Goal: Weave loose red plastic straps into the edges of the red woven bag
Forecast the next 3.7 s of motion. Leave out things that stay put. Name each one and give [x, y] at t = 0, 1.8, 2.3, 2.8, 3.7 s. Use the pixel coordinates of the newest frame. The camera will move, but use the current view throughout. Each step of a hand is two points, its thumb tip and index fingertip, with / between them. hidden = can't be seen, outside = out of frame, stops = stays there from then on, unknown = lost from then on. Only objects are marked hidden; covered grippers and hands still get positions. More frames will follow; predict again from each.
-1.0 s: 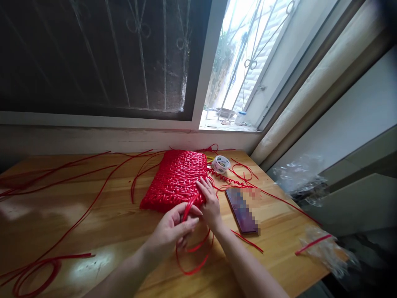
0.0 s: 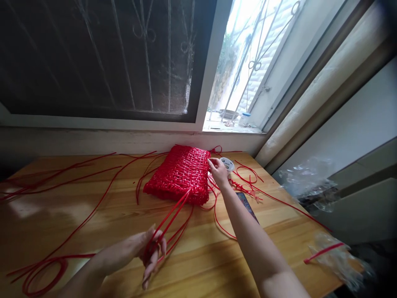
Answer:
red woven bag: [181, 174] [190, 176] stops
looped red plastic straps: [171, 225] [154, 216] [145, 216] [147, 219] hidden
left hand: [157, 226]/[165, 256] [141, 227]/[150, 206] [143, 239]/[146, 239] [125, 260]/[121, 259] unknown
right hand: [209, 160]/[208, 159] [210, 163]/[221, 162] stops

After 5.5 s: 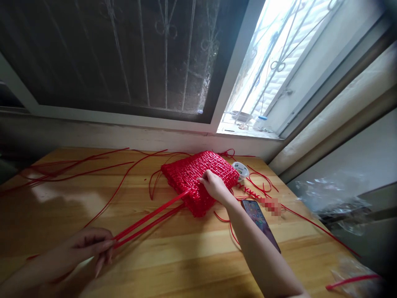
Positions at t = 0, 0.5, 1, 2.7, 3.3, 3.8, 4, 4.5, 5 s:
looped red plastic straps: hidden [148, 221] [148, 222] [145, 227] [155, 236] [162, 245] [166, 248] [166, 254] [166, 254]
right hand: [200, 179]/[203, 181] [203, 179]/[205, 180] [203, 181]/[204, 184] [202, 186]/[198, 184] [202, 188]/[196, 185] [203, 185]/[198, 181] [202, 186]/[197, 184] [202, 188]/[197, 187] [201, 192]/[199, 193]

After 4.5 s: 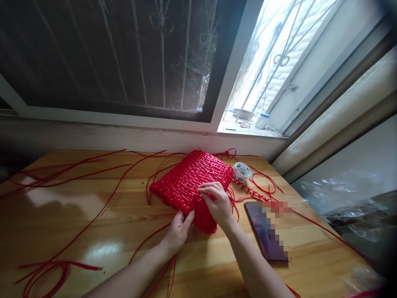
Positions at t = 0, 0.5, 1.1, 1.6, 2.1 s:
left hand: [195, 211]/[198, 204] [194, 212]/[196, 206] [194, 211]/[196, 206] [194, 211]/[194, 207] [195, 212]/[194, 212]

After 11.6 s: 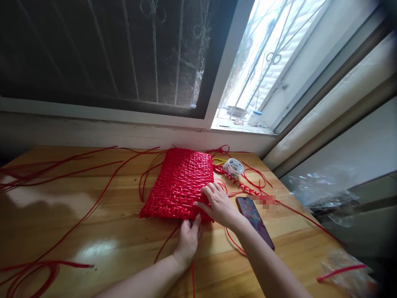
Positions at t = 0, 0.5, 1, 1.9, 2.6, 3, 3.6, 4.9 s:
red woven bag: [181, 185] [182, 185] [182, 185] [182, 185] [182, 185] [182, 185] [181, 185] [177, 172]
looped red plastic straps: [191, 267] [192, 267] [192, 268] [192, 267] [193, 267] [193, 267] [199, 265] [190, 246]
left hand: [202, 215]/[199, 218] [203, 215]/[196, 225] [201, 215]/[195, 225] [202, 214]/[197, 226] [202, 215]/[201, 216] [204, 214]/[200, 222] [209, 217]/[205, 229] [204, 293]/outside
right hand: [198, 202]/[203, 198] [201, 187]/[201, 191] [203, 189]/[197, 188] [202, 192]/[198, 193] [201, 192]/[198, 189] [197, 190]/[201, 184] [213, 222]/[197, 204] [199, 187]/[189, 176]

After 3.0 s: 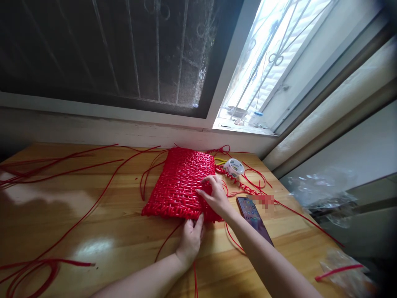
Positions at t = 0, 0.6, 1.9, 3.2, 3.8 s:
red woven bag: [184, 185] [184, 185] [179, 172] stops
looped red plastic straps: [194, 267] [200, 261] [190, 236] [196, 236] [196, 236]
left hand: [206, 214]/[202, 221] [211, 217]/[208, 229] [207, 292]/outside [151, 226]/[164, 221] [92, 201]/[92, 199]
right hand: [199, 189]/[203, 184] [215, 221]/[199, 204] [200, 187]/[191, 176] [207, 197]/[206, 180] [224, 185]/[222, 183]

